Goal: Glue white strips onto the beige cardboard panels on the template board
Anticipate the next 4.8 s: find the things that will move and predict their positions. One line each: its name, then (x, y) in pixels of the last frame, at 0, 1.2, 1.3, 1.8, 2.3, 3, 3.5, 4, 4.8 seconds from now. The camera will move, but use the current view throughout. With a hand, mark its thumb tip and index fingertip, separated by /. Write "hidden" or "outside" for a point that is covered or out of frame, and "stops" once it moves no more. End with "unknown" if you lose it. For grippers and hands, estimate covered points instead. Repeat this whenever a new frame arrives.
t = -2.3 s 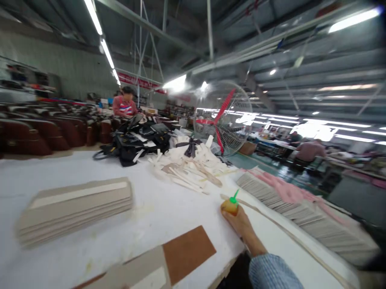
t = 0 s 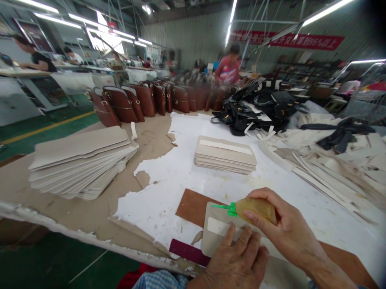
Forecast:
glue bottle with green nozzle: (255, 210) (239, 199) (239, 198) (239, 196) (242, 195) (244, 196) (257, 199) (276, 206) (319, 222)
left hand: (267, 271)/(265, 249) (264, 276)/(265, 250) (266, 283)/(265, 250) (264, 275)/(265, 249) (262, 277)/(265, 249) (265, 281)/(265, 249) outside/(266, 249) outside/(268, 250) outside/(266, 249)
right hand: (245, 208)/(249, 202) (233, 195)/(239, 196) (233, 195)/(240, 197) (234, 192)/(241, 194) (236, 191)/(243, 193) (238, 191)/(245, 193) (250, 193)/(258, 197) (269, 198)/(277, 203) (309, 211)/(316, 218)

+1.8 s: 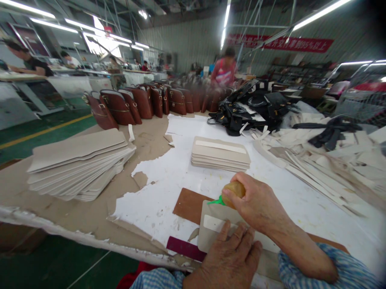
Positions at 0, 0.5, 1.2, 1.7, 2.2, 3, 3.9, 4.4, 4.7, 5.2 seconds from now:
glue bottle with green nozzle: (233, 193) (236, 192) (238, 193) (250, 196) (269, 201) (308, 215) (335, 224) (327, 220) (312, 215) (295, 209)
beige cardboard panel: (236, 237) (238, 237) (239, 237) (243, 237) stops
left hand: (258, 268)/(259, 244) (256, 270)/(259, 243) (259, 274)/(259, 243) outside/(260, 243) outside/(262, 244) outside/(260, 244) stops
right hand: (228, 189)/(234, 191) (230, 188)/(236, 190) (232, 188)/(239, 190) (244, 190)/(251, 193) (262, 194)/(269, 199) (299, 205)/(306, 212) (324, 208)/(328, 218) (315, 206)/(319, 213) (303, 205)/(307, 211) (287, 200)/(292, 206)

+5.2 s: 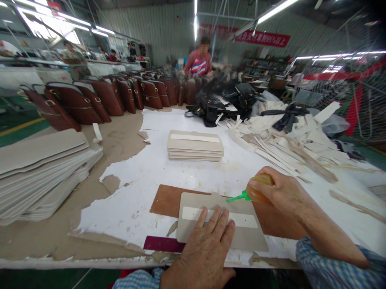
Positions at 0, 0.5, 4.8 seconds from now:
glue bottle with green nozzle: (259, 188) (238, 184) (356, 219)
left hand: (240, 275)/(234, 223) (242, 276)/(235, 224) (195, 233)/(186, 246)
right hand: (253, 181)/(258, 185) (233, 179)/(237, 181) (262, 239)/(262, 243)

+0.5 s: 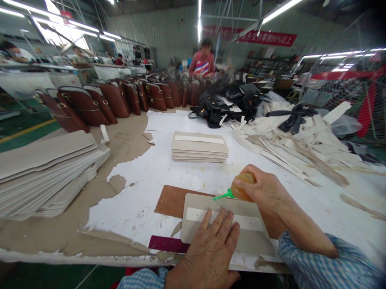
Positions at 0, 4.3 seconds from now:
glue bottle with green nozzle: (243, 185) (371, 224)
left hand: (247, 279)/(239, 226) (199, 233)/(191, 246)
right hand: (237, 180)/(241, 182) (268, 242)/(268, 246)

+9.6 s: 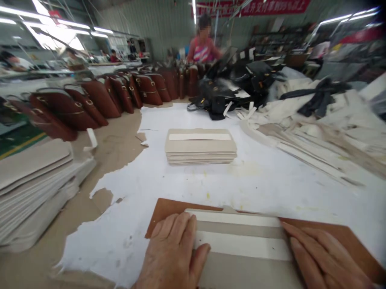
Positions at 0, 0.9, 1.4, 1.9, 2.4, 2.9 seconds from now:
beige cardboard panel: (238, 249) (232, 244) (232, 243) (234, 242) (240, 250) (231, 247)
narrow white strip: (235, 219) (226, 216) (227, 216) (229, 216) (237, 221) (230, 219)
right hand: (299, 257)/(282, 244) (290, 245)/(276, 221) (288, 245)/(276, 220) (288, 243)/(275, 221) (304, 256)/(284, 228) (248, 243)/(237, 236)

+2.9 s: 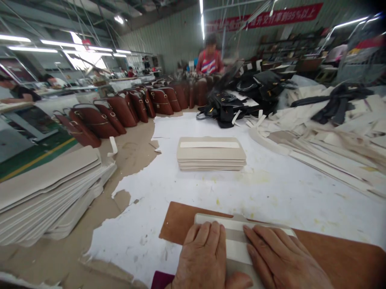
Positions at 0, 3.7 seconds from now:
left hand: (255, 281)/(223, 229) (170, 142)/(172, 144)
right hand: (260, 252)/(249, 245) (233, 124)/(233, 125)

